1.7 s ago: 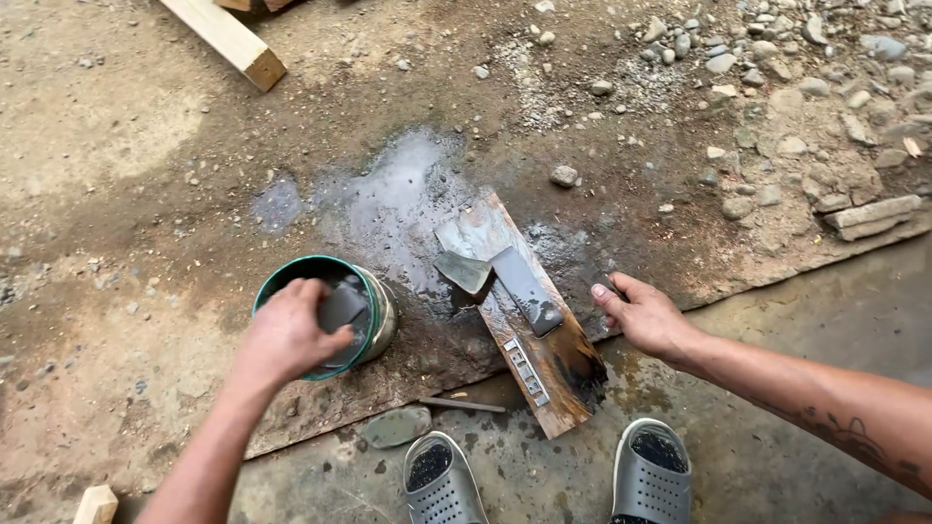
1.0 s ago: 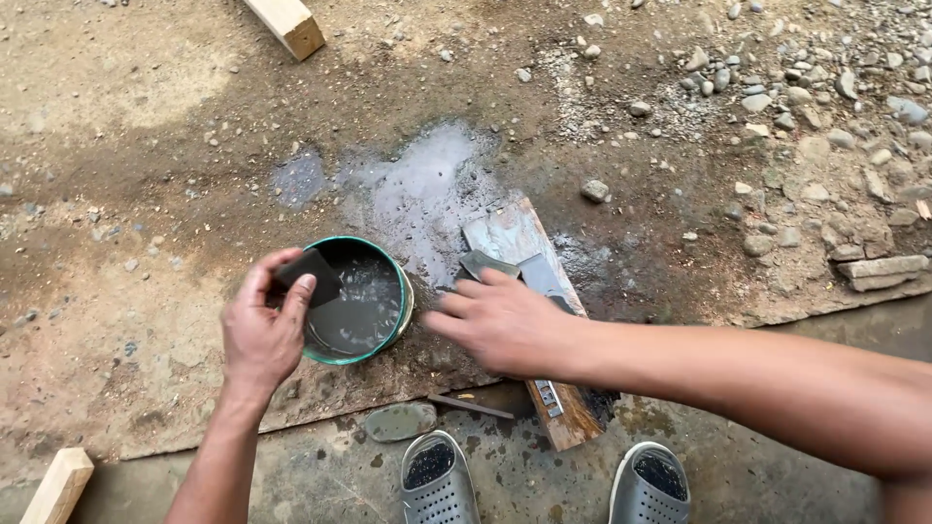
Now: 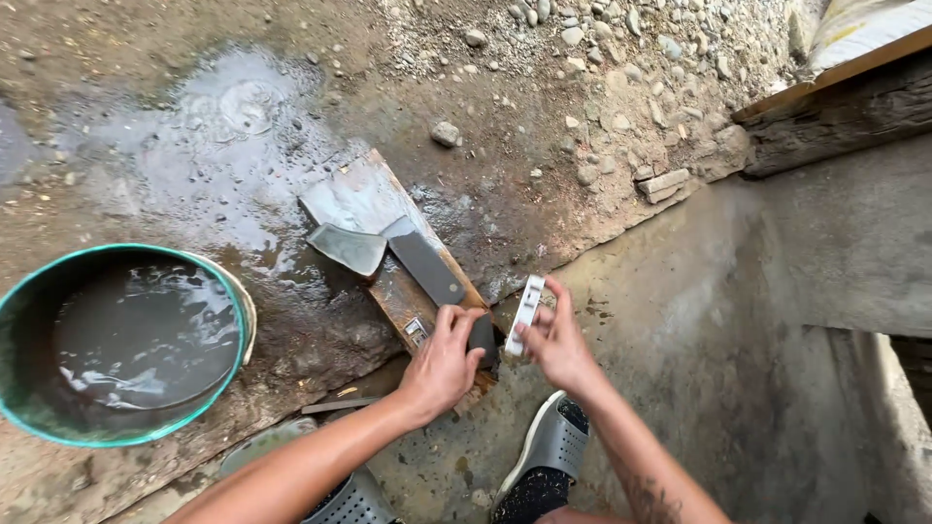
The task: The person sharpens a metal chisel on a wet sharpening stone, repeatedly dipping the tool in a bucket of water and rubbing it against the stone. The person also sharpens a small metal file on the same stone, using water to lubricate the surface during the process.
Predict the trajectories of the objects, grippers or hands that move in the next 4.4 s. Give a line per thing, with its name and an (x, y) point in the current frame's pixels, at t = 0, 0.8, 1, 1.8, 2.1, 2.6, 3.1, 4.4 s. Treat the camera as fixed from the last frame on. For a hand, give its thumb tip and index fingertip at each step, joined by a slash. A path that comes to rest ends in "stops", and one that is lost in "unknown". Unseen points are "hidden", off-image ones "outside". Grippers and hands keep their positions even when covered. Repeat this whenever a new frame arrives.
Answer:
small dark sharpening stone: (481, 338) (464, 339) (467, 344) (460, 334) (461, 331) (467, 343) stops
slotted metal blade: (524, 314) (481, 344) (484, 365) (476, 344) (478, 337) (488, 361) (486, 334) (483, 344)
left hand: (484, 356)/(480, 311) (452, 349)/(452, 330) (451, 347)/(450, 336) stops
right hand: (519, 324)/(542, 280) (476, 348)/(497, 306) (480, 358)/(497, 317) (476, 346)/(493, 312) (478, 343)/(493, 309) (485, 348)/(500, 315) (487, 336)/(501, 302) (483, 353)/(489, 312)

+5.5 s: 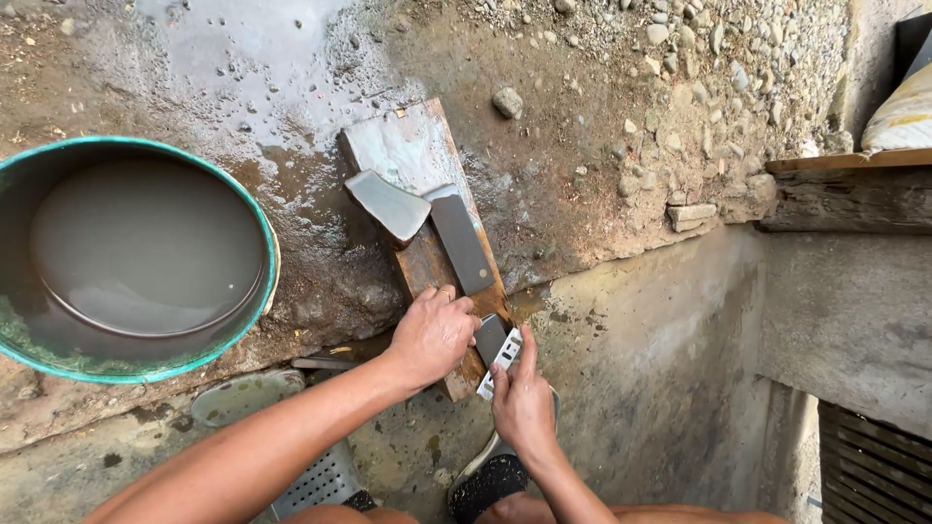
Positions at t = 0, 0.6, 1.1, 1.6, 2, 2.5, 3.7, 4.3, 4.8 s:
slotted metal blade: (499, 364) (506, 320) (499, 370) (497, 335) (521, 315) (507, 366) (501, 362) (506, 355) (504, 313)
left hand: (470, 341)/(465, 334) (469, 343)/(464, 333) (470, 342)/(466, 331) (471, 338)/(469, 331) (461, 327)/(459, 326) (465, 336)/(483, 318) (463, 329)/(466, 329) stops
right hand: (498, 362)/(531, 320) (505, 329)/(532, 288) (497, 369)/(522, 325) (498, 343)/(522, 305) (518, 319)/(545, 282) (502, 369)/(533, 331) (502, 352)/(528, 315) (508, 348)/(541, 314) (505, 326)/(539, 293)

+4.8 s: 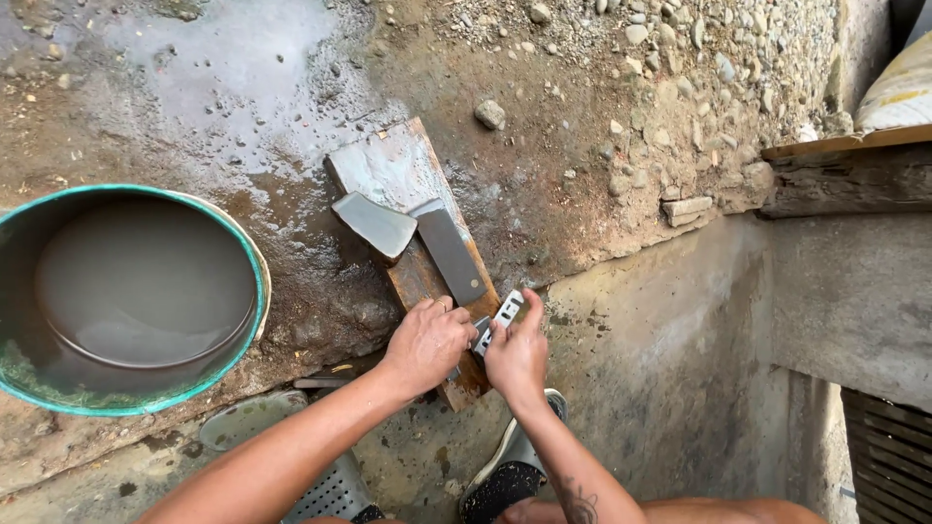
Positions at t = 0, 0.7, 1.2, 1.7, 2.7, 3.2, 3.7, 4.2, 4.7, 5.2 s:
slotted metal blade: (498, 322) (490, 343) (493, 367) (496, 340) (497, 346) (492, 356) (492, 359) (496, 343) (495, 356) (508, 387)
left hand: (459, 343)/(462, 343) (459, 343)/(461, 343) (456, 342)/(459, 342) (460, 343)/(461, 343) (458, 341)/(460, 342) (460, 344)/(460, 344) (458, 340)/(457, 341) (457, 344)/(457, 343) (457, 342)/(457, 341) (498, 462)/(486, 338)
right hand: (499, 334)/(531, 300) (489, 354)/(510, 312) (493, 363)/(509, 322) (495, 347)/(518, 308) (497, 351)/(519, 312) (489, 355)/(507, 316) (492, 362)/(512, 324) (497, 350)/(518, 312) (496, 347)/(518, 310) (513, 388)/(518, 350)

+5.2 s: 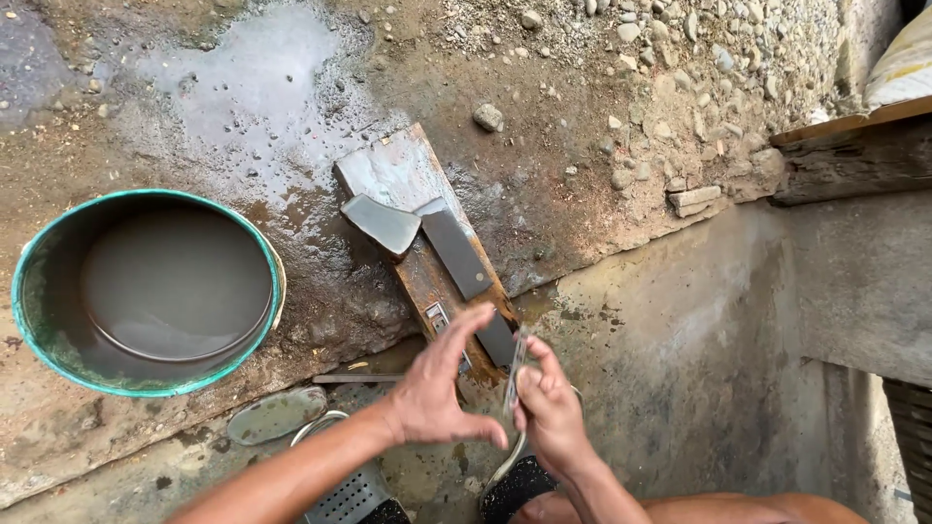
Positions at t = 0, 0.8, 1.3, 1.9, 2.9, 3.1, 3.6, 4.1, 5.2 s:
slotted metal blade: (515, 371) (505, 404) (500, 403) (502, 370) (510, 358) (509, 322) (511, 334) (509, 351) (508, 333)
left hand: (505, 437)/(488, 320) (507, 459)/(521, 352) (500, 459)/(517, 350) (476, 382)/(480, 340) (472, 367)/(467, 348) (473, 367)/(466, 348) (474, 370)/(462, 355) (473, 381)/(460, 365) (472, 385)/(458, 371)
right hand: (520, 370)/(525, 336) (500, 435)/(497, 358) (500, 423)/(496, 358) (496, 380)/(526, 331) (509, 347)/(526, 305) (507, 341)/(526, 298) (508, 340)/(527, 298) (507, 353)/(522, 306) (506, 350)/(522, 301)

